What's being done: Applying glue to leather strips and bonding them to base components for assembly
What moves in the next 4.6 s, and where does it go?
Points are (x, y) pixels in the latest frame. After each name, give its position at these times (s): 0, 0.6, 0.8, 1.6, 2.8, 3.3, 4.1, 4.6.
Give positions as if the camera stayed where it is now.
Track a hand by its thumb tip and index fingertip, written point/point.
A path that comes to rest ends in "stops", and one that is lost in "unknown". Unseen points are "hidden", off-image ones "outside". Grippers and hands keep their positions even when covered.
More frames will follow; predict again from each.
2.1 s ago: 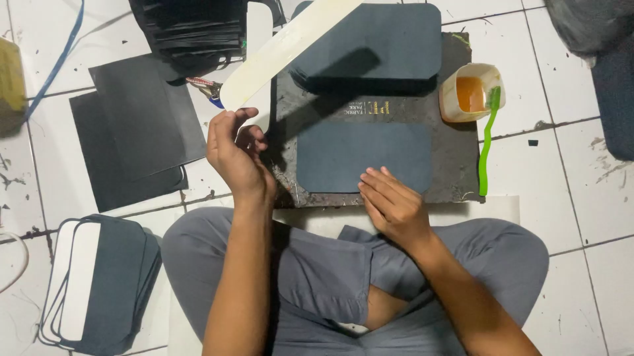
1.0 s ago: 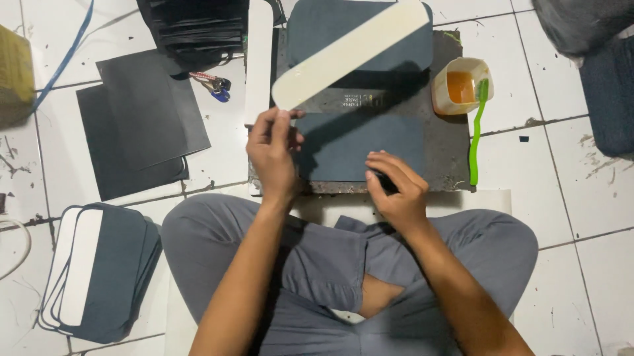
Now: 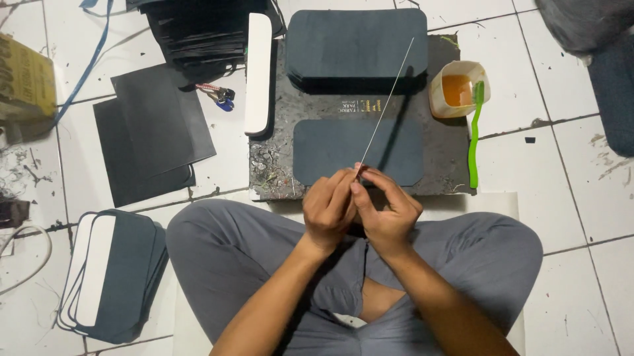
white rounded strip: (386, 104) (334, 100) (347, 121) (362, 136) (350, 139) stops
left hand: (355, 175)/(358, 169) (360, 185)/(361, 182) (265, 137)/(274, 136) (281, 137)/(288, 137) (286, 147)/(286, 143) (288, 144)/(284, 134) (285, 143)/(280, 142) (286, 145)/(282, 144)
right hand: (353, 182)/(361, 173) (395, 165)/(398, 166) (428, 143)/(424, 146) (438, 138)/(430, 146) (418, 147)/(419, 137) (412, 147)/(414, 140) stops

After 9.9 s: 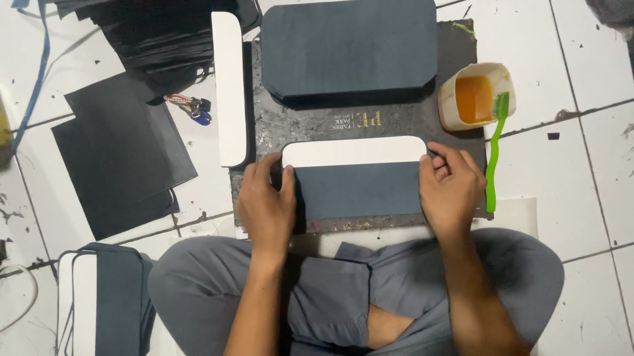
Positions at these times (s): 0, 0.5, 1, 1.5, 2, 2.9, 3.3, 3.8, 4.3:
white rounded strip: (354, 151) (359, 156) (368, 159) (377, 166) (377, 158) (370, 147) (368, 143) (369, 142) (379, 139)
blue-gray rounded panel: (356, 176) (356, 176) (356, 176) (356, 176) (356, 176) (356, 176) (356, 176) (356, 176) (379, 168)
left hand: (289, 170)/(278, 157) (346, 185)/(338, 151) (354, 189)/(340, 149) (352, 196)/(320, 158) (342, 190)/(300, 160) (315, 187)/(298, 159) (322, 183)/(294, 158) (320, 175)/(296, 158) (308, 160)/(296, 144)
right hand: (425, 160)/(429, 147) (364, 184)/(367, 153) (364, 190)/(367, 152) (413, 181)/(432, 149) (414, 180)/(443, 151) (299, 180)/(296, 152) (343, 169)/(342, 137) (420, 155)/(432, 131) (447, 153)/(468, 126)

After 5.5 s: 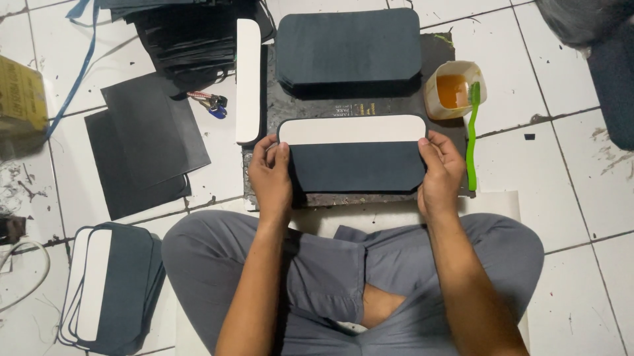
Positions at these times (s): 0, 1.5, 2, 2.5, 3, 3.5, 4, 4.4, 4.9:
white rounded strip: (352, 130) (332, 113) (111, 244) (113, 274) stops
blue-gray rounded panel: (353, 153) (336, 138) (137, 255) (129, 290) stops
white rounded strip: (249, 81) (249, 81) (249, 81) (249, 81) (249, 81) (249, 81) (245, 79) (241, 75) (372, 107)
left hand: (284, 146)/(279, 137) (254, 145)/(254, 131) outside/(52, 348) (115, 314)/(96, 307) (296, 148)/(298, 138) (298, 123)/(297, 114) (254, 119)/(230, 100) (248, 113)/(223, 92) (357, 166)/(349, 146)
right hand: (425, 141)/(426, 133) (448, 129)/(428, 121) (414, 137)/(404, 127) (398, 143)/(392, 133) (385, 151)/(383, 144) (380, 157)/(377, 149) (376, 157)/(373, 148) (377, 155)/(375, 148) (378, 182)/(364, 159)

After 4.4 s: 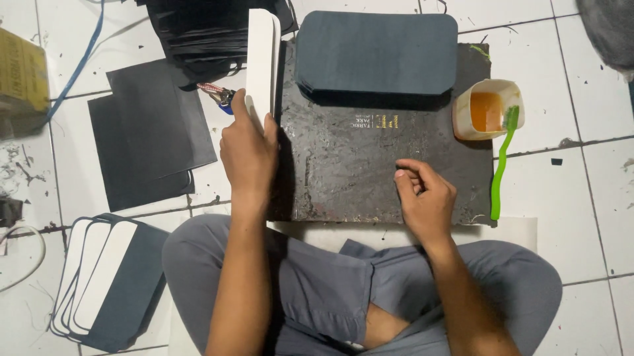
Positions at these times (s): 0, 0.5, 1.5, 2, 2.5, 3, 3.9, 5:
white rounded strip: (261, 72) (399, 121) (370, 166) (369, 162) (368, 163) (369, 165) (370, 162) (375, 161)
green toothbrush: (501, 161) (501, 161) (501, 161) (514, 160) (518, 150) (516, 138) (574, 171) (445, 185)
left hand: (267, 119)/(243, 94) (381, 189)/(374, 167) (363, 183)/(362, 157) (364, 168)/(360, 147) (363, 169)/(359, 149) (366, 177)/(364, 156) (367, 176)/(365, 157) (366, 175)/(369, 158)
right hand: (400, 173)/(398, 166) (402, 210)/(388, 180) (458, 165)/(465, 160) (516, 174)/(519, 170) (546, 165)/(546, 150) (535, 141)/(543, 150) (608, 201)/(617, 178) (462, 203)/(460, 188)

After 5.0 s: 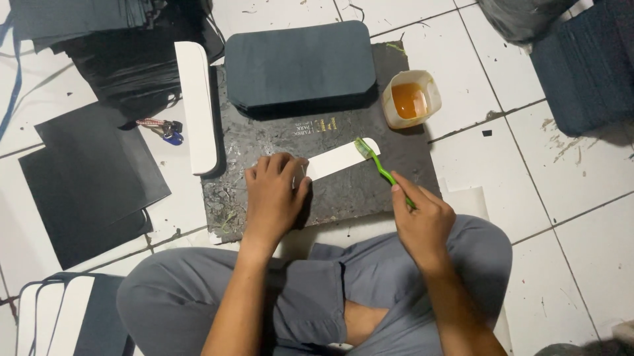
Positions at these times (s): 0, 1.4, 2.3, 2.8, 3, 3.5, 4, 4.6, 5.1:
green toothbrush: (386, 175) (385, 176) (378, 180) (358, 180) (340, 186) (332, 195) (327, 203) (413, 172) (438, 115)
left hand: (307, 182)/(307, 164) (292, 176)/(298, 162) (276, 172)/(287, 152) (262, 157)/(273, 146) (262, 156)/(271, 146) (268, 152)/(269, 147) (269, 153)/(268, 148) (267, 154)/(268, 149) (264, 152)/(274, 142)
right hand: (398, 188)/(392, 175) (394, 192)/(389, 179) (387, 195)/(386, 182) (368, 194)/(363, 181) (353, 201)/(345, 188) (343, 211)/(334, 198) (344, 216)/(331, 207) (423, 184)/(420, 172) (448, 123)/(446, 110)

